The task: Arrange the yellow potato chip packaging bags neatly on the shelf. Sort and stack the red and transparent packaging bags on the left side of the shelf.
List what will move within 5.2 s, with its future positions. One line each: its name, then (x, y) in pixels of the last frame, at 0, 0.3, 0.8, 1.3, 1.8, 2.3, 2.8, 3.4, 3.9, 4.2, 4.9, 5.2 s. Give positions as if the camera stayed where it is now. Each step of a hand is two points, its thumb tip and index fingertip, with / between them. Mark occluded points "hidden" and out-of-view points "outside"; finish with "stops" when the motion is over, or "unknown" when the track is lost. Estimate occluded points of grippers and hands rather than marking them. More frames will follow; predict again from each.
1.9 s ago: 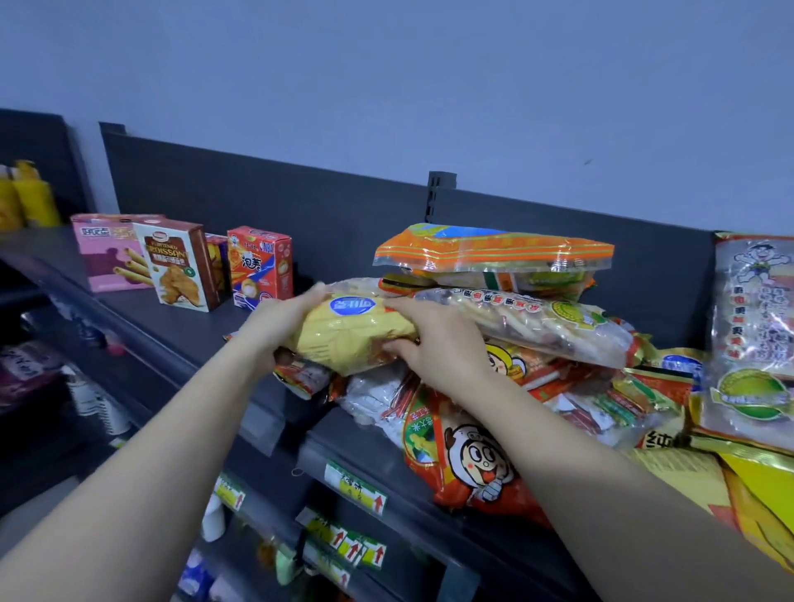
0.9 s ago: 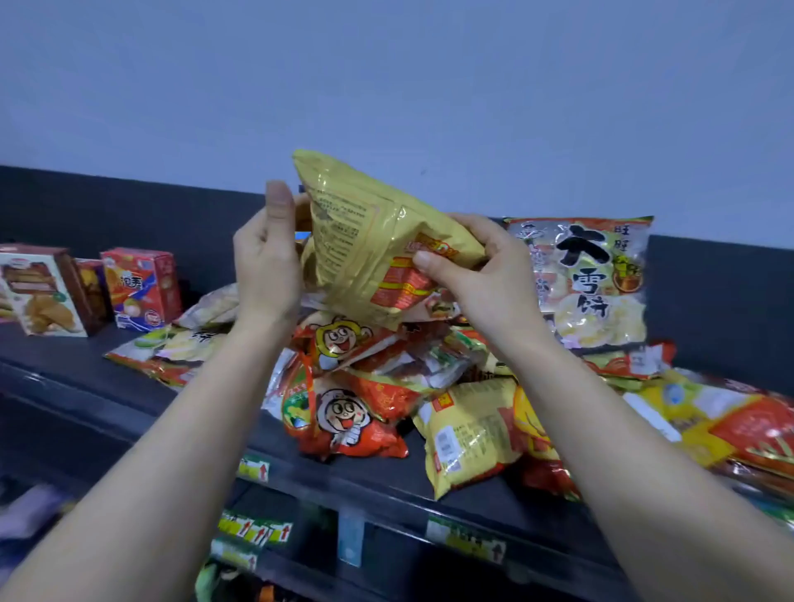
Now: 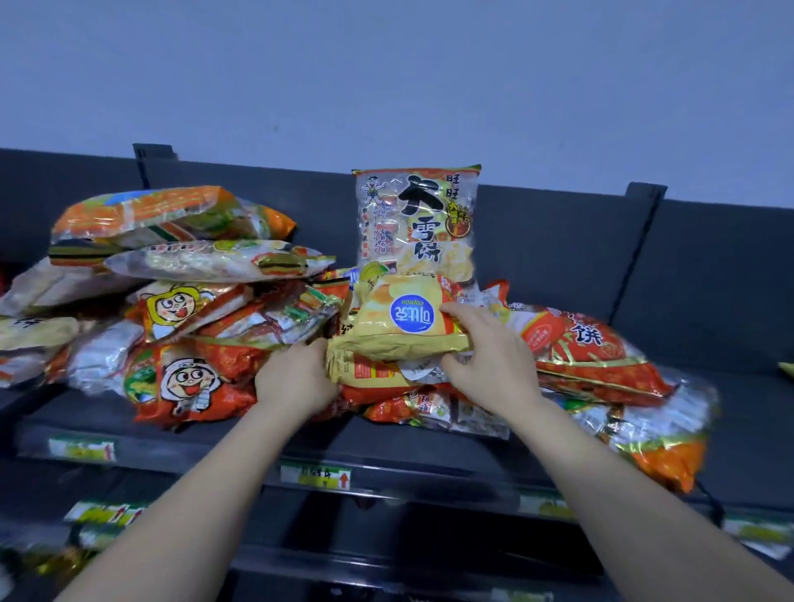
yellow potato chip bag: (403, 319) (393, 314) (461, 279) (627, 310) outside outside outside outside stops
yellow potato chip bag: (372, 376) (356, 387) (320, 377) (471, 322) (740, 300) outside outside stops
red snow rice cracker bag: (595, 356) (595, 356) (595, 356) (595, 356) (595, 356) (595, 356) (595, 356) (595, 356) (595, 356) (595, 350) (665, 274) (687, 296)
clear cracker bag with orange and green ends: (658, 428) (658, 428) (658, 428) (658, 428) (658, 428) (658, 428) (658, 428) (658, 428) (658, 428) (658, 428) (631, 416) (641, 419)
left hand: (338, 385)/(324, 355) (335, 385)/(318, 331) (303, 369)/(266, 326) (447, 337)/(423, 326) (708, 309)/(680, 319) (770, 325)/(748, 329) outside/(770, 379) (762, 391)/(733, 370) (632, 371)/(588, 330) (610, 372)/(555, 313) (600, 378)/(567, 368) (638, 405)/(586, 395)
right hand: (443, 353)/(440, 302) (415, 324)/(428, 292) (495, 306)/(517, 269) (708, 350)/(738, 293) outside outside outside outside (687, 383)/(663, 356) (624, 338)/(604, 346) (713, 289)/(712, 258) (730, 312)/(735, 287)

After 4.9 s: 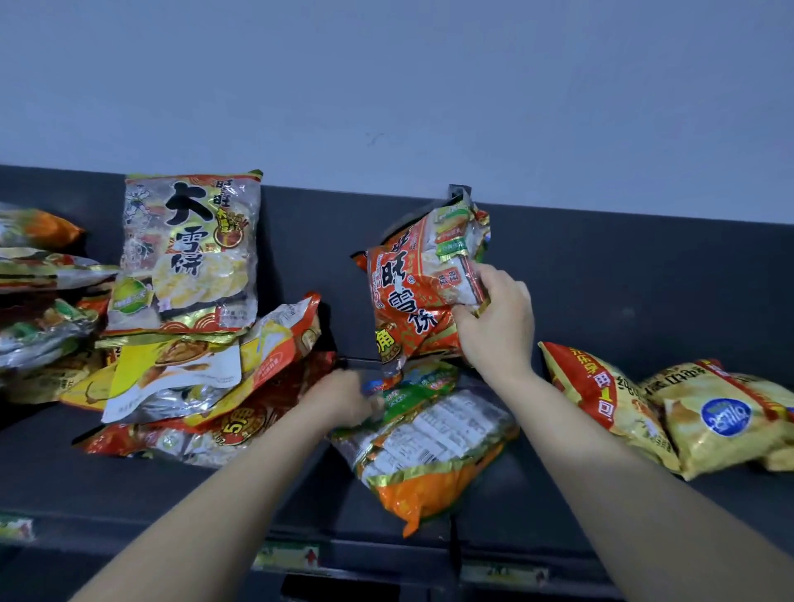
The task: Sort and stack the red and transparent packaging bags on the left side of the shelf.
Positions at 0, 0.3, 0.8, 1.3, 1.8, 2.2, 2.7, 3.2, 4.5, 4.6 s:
red snow rice cracker bag: (424, 283) (457, 306) (513, 229) (380, 158) (39, 155) outside outside outside outside outside
clear cracker bag with orange and green ends: (424, 441) (437, 445) (444, 354) (201, 305) outside outside outside outside outside outside
left hand: (382, 400)/(361, 388) (414, 430)/(370, 419) (401, 329)/(371, 308) (192, 271)/(136, 259) outside outside outside outside outside outside
right hand: (464, 300)/(465, 265) (492, 324)/(500, 296) (540, 282)/(564, 246) (388, 231)/(422, 189) (26, 224)/(66, 181) outside outside outside outside outside

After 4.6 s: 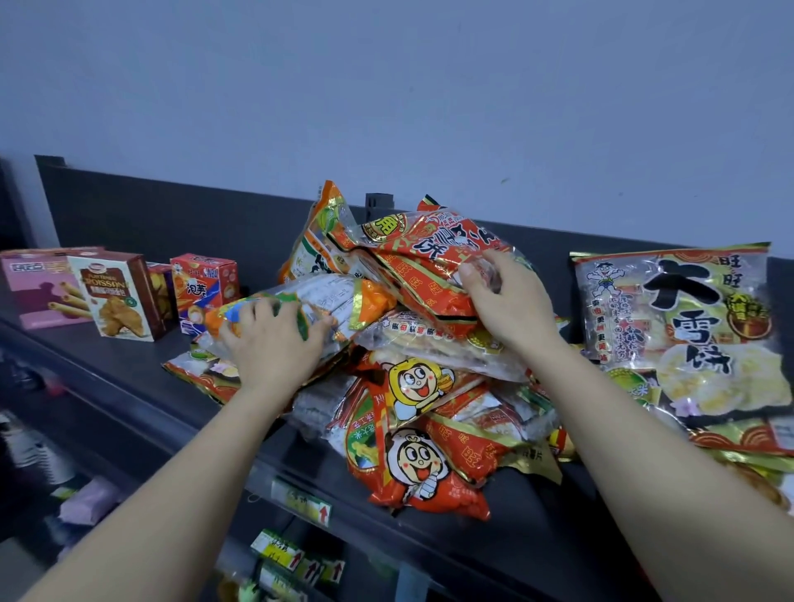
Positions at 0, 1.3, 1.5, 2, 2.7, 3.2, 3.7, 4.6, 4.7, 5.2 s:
red snow rice cracker bag: (437, 263) (453, 264) stops
clear cracker bag with orange and green ends: (313, 313) (367, 319) stops
left hand: (325, 311)/(296, 311) (782, 491)/(710, 422) outside/(736, 455) outside outside outside outside outside outside outside
right hand: (461, 262)/(478, 247) outside outside outside outside outside outside outside outside outside

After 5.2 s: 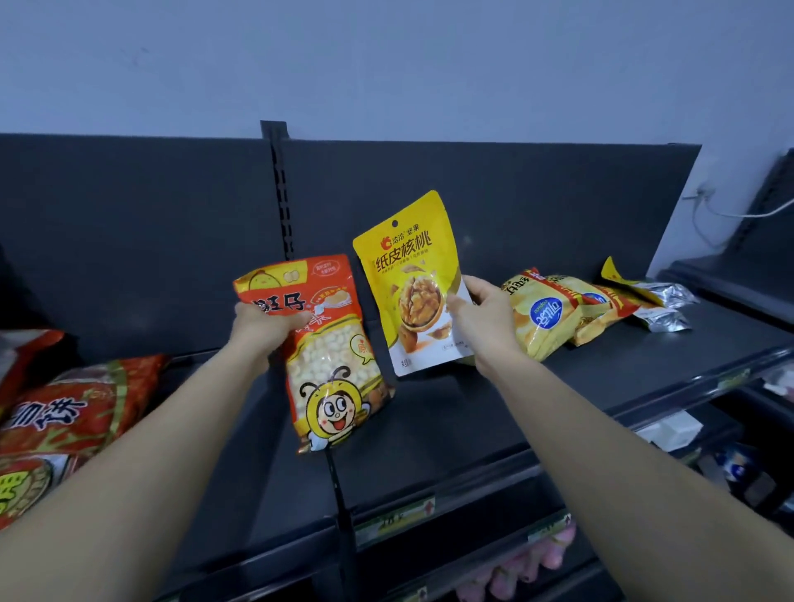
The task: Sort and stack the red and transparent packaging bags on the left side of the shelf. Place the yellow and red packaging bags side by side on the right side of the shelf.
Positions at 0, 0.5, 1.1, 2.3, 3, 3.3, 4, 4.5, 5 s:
yellow and white walnut pouch: (413, 285) (468, 273) (607, 271) (594, 291) (606, 289) stops
orange-red snack bag with boy cartoon: (25, 354) (25, 354) (25, 354) (25, 354) (25, 354) (25, 354) (25, 354) (25, 354) outside
left hand: (316, 315)/(275, 309) (452, 282)/(407, 267) (606, 270)/(591, 252) (617, 277)/(599, 271) (427, 341)/(415, 331) (237, 418)/(224, 390) outside outside outside
right hand: (450, 298)/(433, 294) (529, 286)/(517, 281) (697, 294)/(706, 259) (657, 284)/(643, 262) (522, 323)/(489, 299) (380, 368)/(350, 340) (49, 411)/(52, 384) outside outside

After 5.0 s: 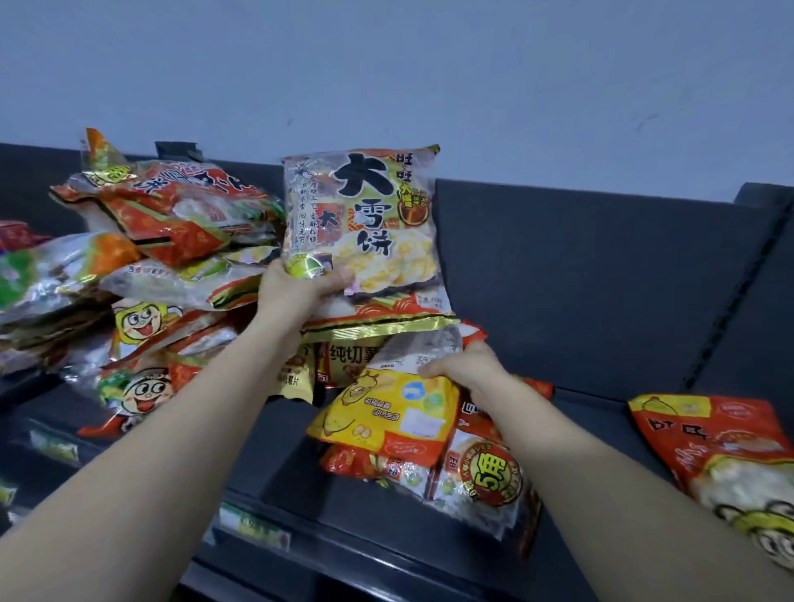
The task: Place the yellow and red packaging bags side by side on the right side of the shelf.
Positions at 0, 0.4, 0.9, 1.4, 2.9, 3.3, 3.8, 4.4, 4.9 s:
orange-red snack bag with boy cartoon: (397, 397) (471, 385) (675, 406) (740, 353) (744, 446) stops
large white snow rice cracker bag: (366, 242) (419, 238) (498, 309) (525, 399) (517, 407) (468, 395) (472, 358) (479, 349) (451, 388)
red snow rice cracker bag: (469, 469) (469, 469) (469, 469) (469, 469) (469, 469) (440, 481) (447, 471) (396, 432) (393, 462)
yellow potato chip bag: (350, 360) (350, 360) (350, 360) (350, 360) (350, 360) (350, 360) (350, 360) (350, 360) (377, 302)
left hand: (358, 274)/(312, 261) (408, 276)/(365, 260) (488, 343)/(423, 316) (696, 425)/(658, 349) (429, 387)/(393, 408) (375, 416)/(365, 415) (375, 398)/(386, 396) (351, 360)/(351, 339) (374, 304)/(369, 292)
right hand: (409, 374)/(438, 356) (496, 344)/(516, 318) (737, 388)/(732, 381) outside (535, 434)/(552, 422) (482, 428)/(503, 415) (489, 399)/(531, 361) (500, 391)/(536, 353) (460, 366)/(516, 381)

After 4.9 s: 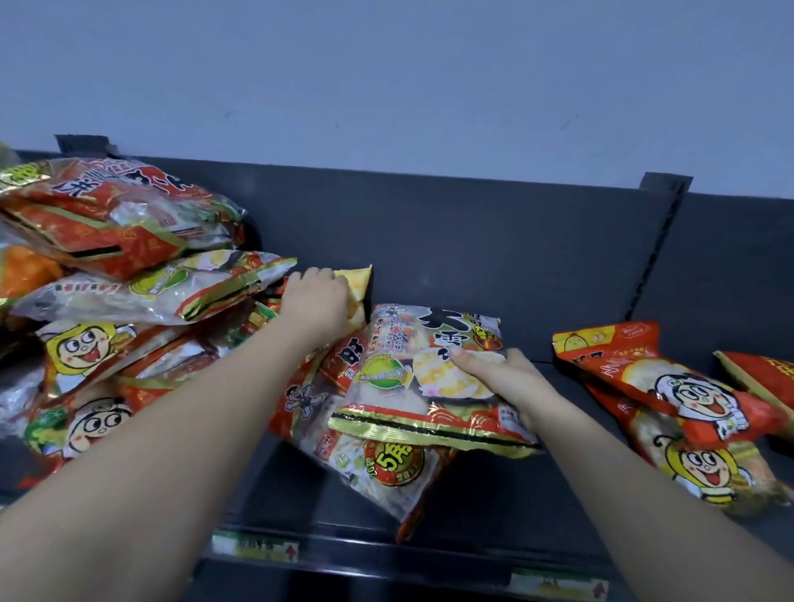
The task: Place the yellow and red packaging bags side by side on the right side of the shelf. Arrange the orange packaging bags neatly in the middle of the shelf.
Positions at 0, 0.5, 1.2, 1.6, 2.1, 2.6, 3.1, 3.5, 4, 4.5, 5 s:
large white snow rice cracker bag: (428, 372) (415, 373) (455, 372) stops
yellow potato chip bag: (350, 298) (352, 307) (445, 268) (595, 304) outside outside outside (740, 348) (745, 336) (745, 336) hidden
left hand: (347, 300)/(338, 288) (357, 302)/(339, 265) (441, 229)/(398, 201) (628, 302)/(585, 254) outside outside outside outside outside/(774, 398) (520, 463)/(495, 421) (297, 410)/(279, 379)
right hand: (444, 349)/(487, 357) (405, 335)/(424, 326) (456, 283)/(540, 265) (687, 326)/(730, 319) outside outside outside outside outside (619, 470)/(590, 416) (384, 424)/(379, 372)

